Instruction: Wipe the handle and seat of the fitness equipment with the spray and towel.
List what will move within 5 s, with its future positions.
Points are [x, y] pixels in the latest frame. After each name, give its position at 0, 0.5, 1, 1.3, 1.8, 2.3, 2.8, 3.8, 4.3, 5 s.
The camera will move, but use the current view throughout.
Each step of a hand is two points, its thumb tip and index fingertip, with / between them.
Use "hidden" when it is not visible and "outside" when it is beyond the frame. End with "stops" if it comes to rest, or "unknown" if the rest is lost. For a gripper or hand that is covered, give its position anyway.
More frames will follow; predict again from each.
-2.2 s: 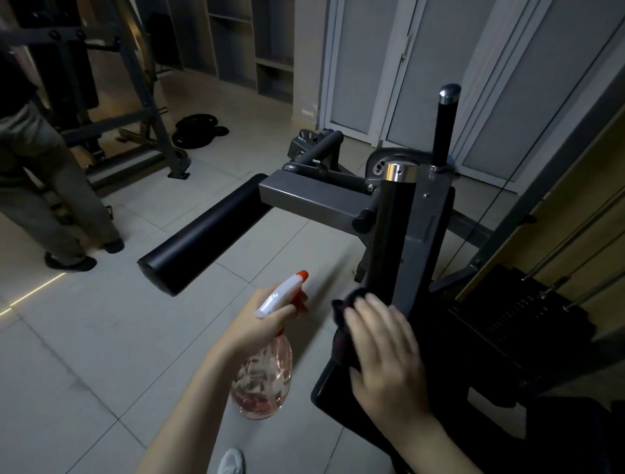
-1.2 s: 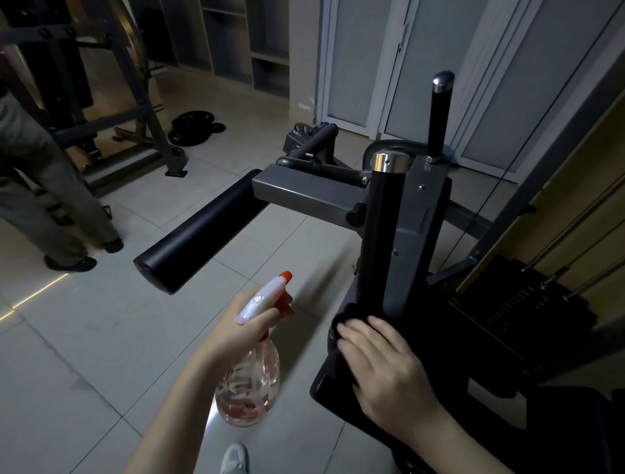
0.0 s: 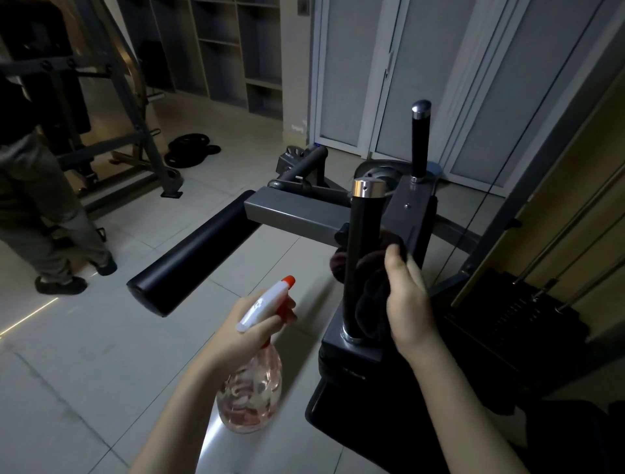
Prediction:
pink spray bottle: [251, 374] [252, 368] [257, 369] [252, 383] [253, 381] [255, 371] [264, 358] [250, 386] [259, 409] outside
dark towel: [371, 274] [382, 257] [395, 243] [375, 258] [341, 170] [371, 189] [378, 290] [339, 331] [349, 304] [362, 271]
left hand: [281, 321]/[297, 307] [282, 314]/[296, 302] [288, 317]/[301, 300] [286, 325]/[301, 305] [282, 324]/[300, 296] [286, 317]/[305, 300] [292, 297]/[315, 268] [281, 325]/[293, 299] [301, 330]/[305, 320] [426, 387]/[462, 403]
right hand: [383, 244]/[365, 241] [383, 228]/[365, 232] [404, 214]/[394, 213] [375, 245]/[364, 261] [333, 157]/[339, 161] [368, 187]/[364, 173] [372, 271]/[361, 283] [338, 351]/[319, 337] unknown

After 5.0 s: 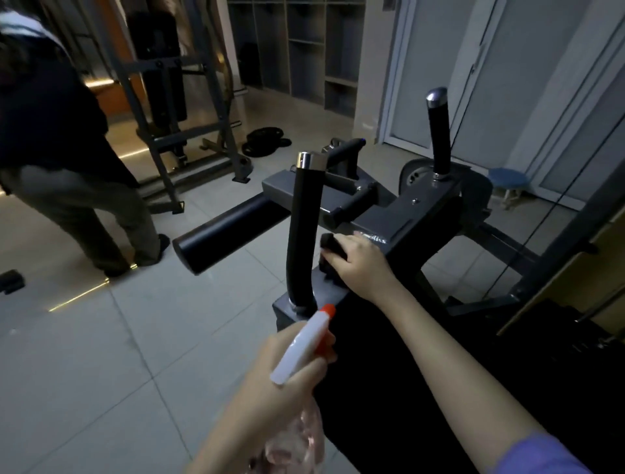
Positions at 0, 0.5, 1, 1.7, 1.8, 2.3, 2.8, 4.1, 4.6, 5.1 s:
pink spray bottle: [296, 425] [381, 381] [425, 264] [443, 216] [443, 215] [445, 210] [436, 200] [416, 179] stops
dark towel: [331, 251] [394, 234] [446, 207] [467, 192] [464, 195] [467, 196] [469, 195] [470, 170] [451, 171] [449, 168]
left hand: [329, 356]/[338, 369] [389, 319]/[392, 311] [428, 226]/[427, 214] [459, 164]/[462, 165] [453, 160]/[457, 160] [446, 166]/[451, 163] [442, 149]/[436, 156] [433, 131]/[428, 132] [434, 127]/[427, 129] [427, 127]/[418, 129]
right hand: [323, 251]/[328, 255] [390, 231]/[392, 226] [451, 194]/[449, 213] [480, 172]/[472, 190] [477, 177]/[471, 194] [476, 176]/[466, 196] [477, 180]/[472, 195] [486, 152]/[485, 168] [442, 178]/[453, 159] [446, 171]/[455, 163]

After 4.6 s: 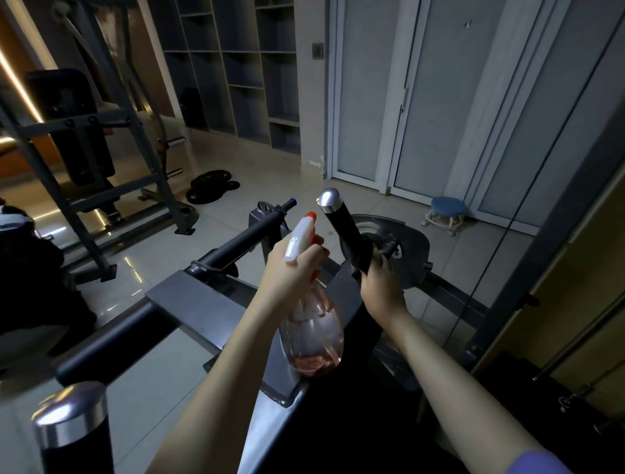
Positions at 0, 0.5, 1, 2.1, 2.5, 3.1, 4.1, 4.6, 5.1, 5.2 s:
dark towel: [371, 260] [368, 258] [363, 255] [311, 190] [342, 208] [369, 262] [350, 247] [336, 271] [342, 277] [362, 272]
left hand: [322, 250]/[319, 245] [314, 250]/[307, 247] [320, 253]/[316, 247] [318, 254]/[331, 242] [314, 254]/[312, 247] [316, 252]/[319, 246] [308, 254]/[304, 251] stops
right hand: [362, 270]/[372, 245] [365, 263]/[374, 250] [358, 266]/[371, 243] [312, 189]/[317, 186] [344, 220]/[342, 188] [376, 271]/[368, 257] [362, 284]/[345, 266] [322, 282]/[319, 260] [340, 281]/[347, 288] [359, 275]/[359, 277]

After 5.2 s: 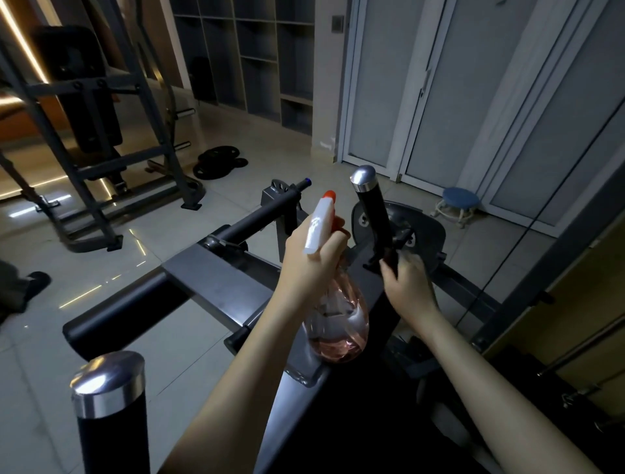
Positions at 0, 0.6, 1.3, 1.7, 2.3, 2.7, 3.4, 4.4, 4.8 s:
pink spray bottle: [335, 302] [337, 303] [341, 301] [345, 303] [347, 309] [345, 307] [342, 307] [348, 310] [354, 316]
dark towel: [387, 257] [400, 248] [407, 249] [412, 254] [389, 274] [360, 276] [369, 267] [390, 282] [413, 326]
left hand: [341, 236]/[335, 232] [347, 237]/[343, 230] [353, 236]/[353, 229] [361, 240]/[365, 234] [367, 243]/[362, 240] [358, 244]/[361, 237] [354, 247]/[353, 238] [369, 253]/[373, 243] [372, 260]/[375, 248]
right hand: [384, 260]/[382, 262] [385, 243]/[391, 243] [407, 244]/[402, 249] [406, 252]/[410, 254] [388, 272]/[387, 262] [352, 280]/[351, 269] [372, 269]/[367, 261] [387, 280]/[390, 267] [418, 306]/[407, 309]

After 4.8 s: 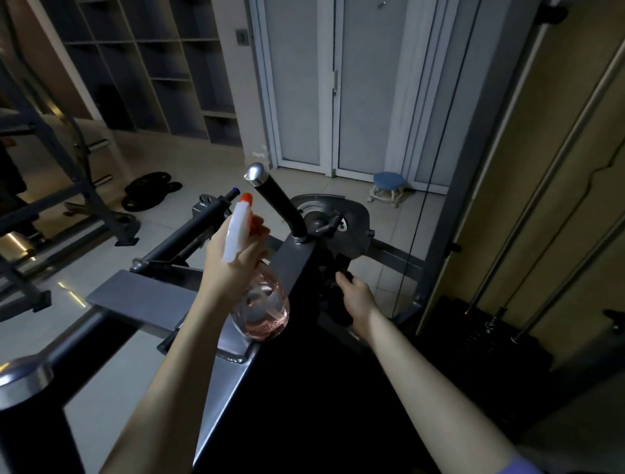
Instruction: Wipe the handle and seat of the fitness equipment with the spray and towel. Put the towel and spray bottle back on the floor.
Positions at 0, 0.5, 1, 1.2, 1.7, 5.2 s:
pink spray bottle: [259, 288] [257, 298] [296, 351] [340, 412] outside hidden
dark towel: [335, 293] [365, 305] [409, 312] [434, 344] [490, 438] hidden
left hand: [263, 239]/[266, 229] [272, 258]/[268, 238] [326, 312]/[323, 294] [369, 379]/[367, 357] outside/[421, 449] unknown
right hand: [333, 275]/[329, 280] [384, 293]/[369, 299] [428, 304]/[410, 305] [449, 334]/[433, 333] [506, 430]/[486, 425] unknown

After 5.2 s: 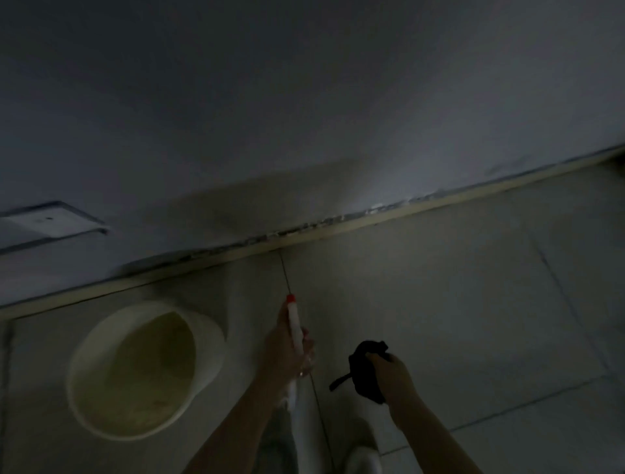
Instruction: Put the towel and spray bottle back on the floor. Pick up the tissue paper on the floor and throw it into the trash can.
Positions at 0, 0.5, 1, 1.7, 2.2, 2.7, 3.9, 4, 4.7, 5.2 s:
pink spray bottle: [295, 342] [286, 276] [284, 271] stops
dark towel: [367, 371] [333, 286] [316, 262] stops
left hand: [305, 312]/[319, 336] [296, 273]/[297, 262] [287, 278]/[276, 253] [247, 361]/[249, 342] outside outside outside outside outside outside
right hand: [368, 363]/[367, 369] [331, 275]/[328, 278] [331, 279]/[333, 281] [376, 365]/[366, 362] outside outside outside outside outside outside

